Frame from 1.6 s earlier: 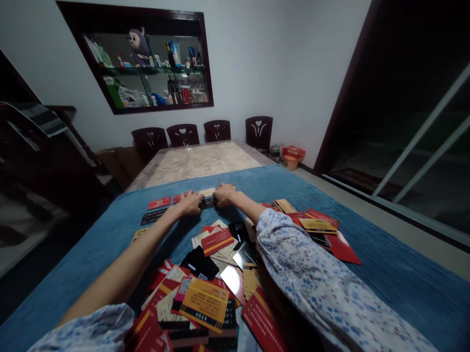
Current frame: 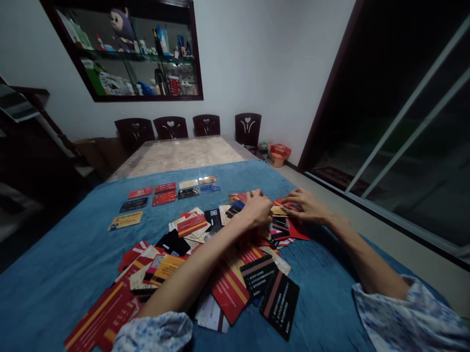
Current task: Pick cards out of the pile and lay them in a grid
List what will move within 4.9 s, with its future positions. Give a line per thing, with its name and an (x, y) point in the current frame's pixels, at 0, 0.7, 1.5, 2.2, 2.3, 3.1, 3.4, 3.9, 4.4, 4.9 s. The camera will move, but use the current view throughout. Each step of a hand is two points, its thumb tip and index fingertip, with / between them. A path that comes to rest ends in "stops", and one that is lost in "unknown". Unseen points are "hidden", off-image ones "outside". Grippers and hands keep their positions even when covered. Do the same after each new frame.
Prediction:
yellow card with black stripe: (278, 209) (283, 209) (278, 204) (276, 203) (274, 202) (275, 201) (273, 201) (257, 206) (236, 213) (213, 216)
left hand: (270, 215)/(269, 215) (276, 216)/(275, 216) (263, 207)/(271, 201) (264, 205)/(268, 195) (264, 205)/(267, 195) (265, 207)/(266, 194) (268, 204)/(263, 191) (246, 211)/(248, 203) (227, 223)/(227, 215) (206, 227)/(204, 218)
right hand: (284, 209)/(279, 206) (286, 218)/(279, 211) (286, 206)/(277, 201) (286, 205)/(275, 196) (285, 205)/(275, 195) (278, 207)/(273, 193) (277, 207)/(271, 192) (263, 212)/(256, 198) (245, 220)/(237, 207) (223, 222)/(221, 213)

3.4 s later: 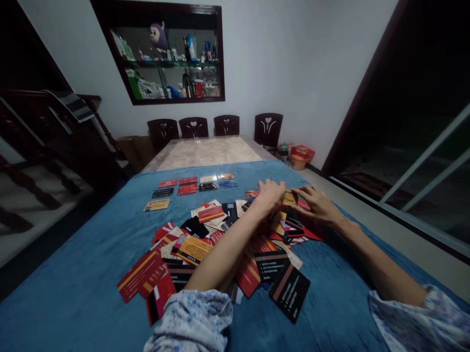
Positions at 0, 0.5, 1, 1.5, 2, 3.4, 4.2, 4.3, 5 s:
yellow card with black stripe: (289, 198) (272, 201) (253, 206) (231, 207) (206, 205) (159, 206) (158, 207) (158, 207) (154, 209)
left hand: (283, 202)/(280, 189) (261, 206)/(263, 199) (243, 215)/(243, 208) (223, 216)/(222, 208) (195, 214)/(198, 207) (145, 215)/(156, 206) (144, 216)/(153, 212) (144, 216)/(153, 212) (141, 229)/(148, 221)
right hand: (293, 205)/(288, 191) (278, 209)/(272, 195) (259, 214)/(253, 202) (239, 214)/(237, 206) (215, 213)/(215, 205) (165, 214)/(169, 207) (165, 214)/(168, 206) (165, 213)/(169, 205) (166, 224)/(162, 220)

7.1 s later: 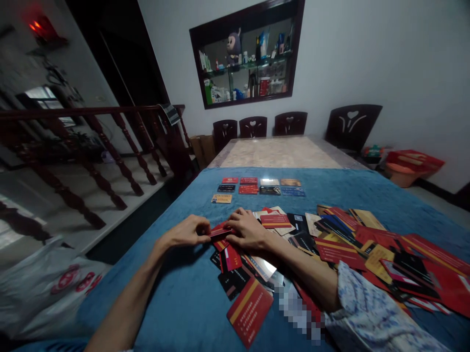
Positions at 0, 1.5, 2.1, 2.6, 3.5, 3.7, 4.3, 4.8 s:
red card with gold stripes: (220, 231) (223, 220) (223, 222) (220, 221) (222, 217) (222, 217) (230, 209) (243, 190)
left hand: (209, 239)/(208, 239) (215, 225)/(219, 225) (216, 224)/(219, 221) (210, 221)/(216, 218) (214, 227)/(220, 211) (215, 226)/(221, 210) (222, 217)/(229, 202) (235, 198)/(241, 189)
right hand: (226, 238)/(224, 231) (229, 221)/(225, 219) (223, 222)/(223, 220) (228, 226)/(224, 216) (232, 226)/(226, 209) (234, 221)/(228, 208) (241, 215)/(241, 206) (253, 197)/(253, 190)

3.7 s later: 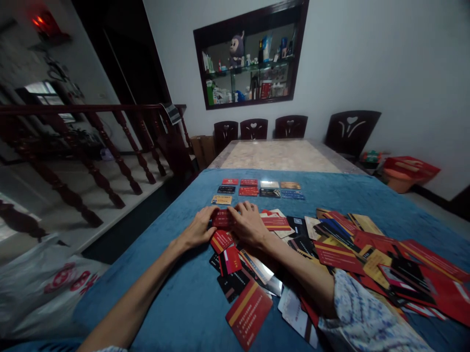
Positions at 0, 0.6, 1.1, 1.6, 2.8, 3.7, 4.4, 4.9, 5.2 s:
red card with gold stripes: (222, 218) (230, 209) (244, 190) (247, 180) stops
left hand: (215, 227)/(221, 211) (222, 218)/(229, 203) (235, 199)/(241, 190) (240, 187)/(242, 184) (240, 186)/(244, 185) (235, 186)/(242, 183) (220, 200)/(228, 196) (215, 223)/(219, 224) (209, 237)/(221, 233)
right hand: (233, 222)/(228, 209) (241, 216)/(241, 207) (253, 199)/(253, 192) (256, 186)/(256, 182) (256, 184)/(256, 183) (259, 181)/(257, 178) (246, 189)/(246, 193) (231, 222)/(230, 223) (228, 229)/(228, 230)

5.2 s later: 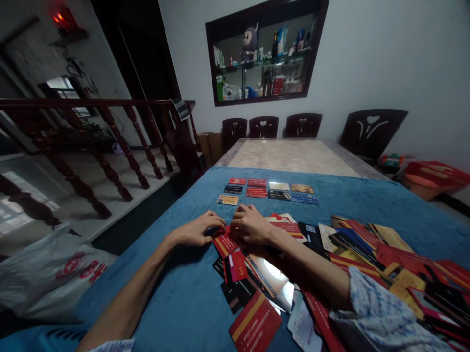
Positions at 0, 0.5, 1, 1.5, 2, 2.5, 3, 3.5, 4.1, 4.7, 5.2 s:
red card with gold stripes: (225, 242) (223, 241) (220, 235) (220, 226) (221, 221) (222, 220) (224, 221) (224, 219) (226, 212) (244, 198) (252, 190)
left hand: (214, 239)/(226, 235) (215, 248)/(226, 233) (215, 243)/(219, 232) (210, 229)/(211, 230) (210, 224)/(217, 215) (215, 228)/(218, 217) (216, 230)/(220, 217) (215, 229)/(220, 215) (219, 222)/(222, 209) (238, 207)/(241, 195) (247, 199)/(249, 190)
right hand: (233, 232)/(234, 232) (231, 234)/(232, 234) (228, 248)/(231, 237) (233, 226)/(231, 229) (235, 224)/(227, 214) (235, 222)/(230, 215) (235, 224)/(233, 217) (233, 229)/(232, 216) (239, 222)/(236, 209) (258, 205)/(255, 198) (265, 197)/(261, 190)

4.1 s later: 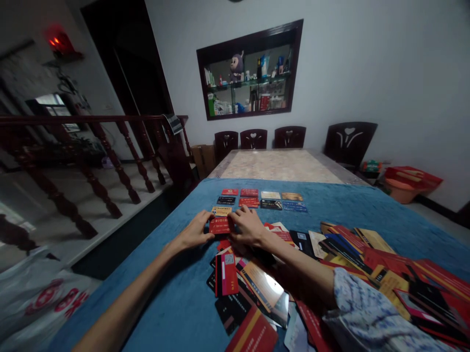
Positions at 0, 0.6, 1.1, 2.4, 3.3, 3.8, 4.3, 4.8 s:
red card with gold stripes: (220, 225) (237, 209) (245, 201) (249, 200) stops
left hand: (213, 235)/(216, 222) (232, 219)/(234, 206) (240, 211)/(242, 201) (241, 208)/(243, 205) stops
right hand: (233, 234)/(230, 220) (251, 216)/(248, 209) (257, 208)/(254, 201) (258, 207)/(256, 202) (259, 207)/(258, 204) (258, 207)/(258, 205) (257, 207)/(257, 204) (261, 205)/(259, 200)

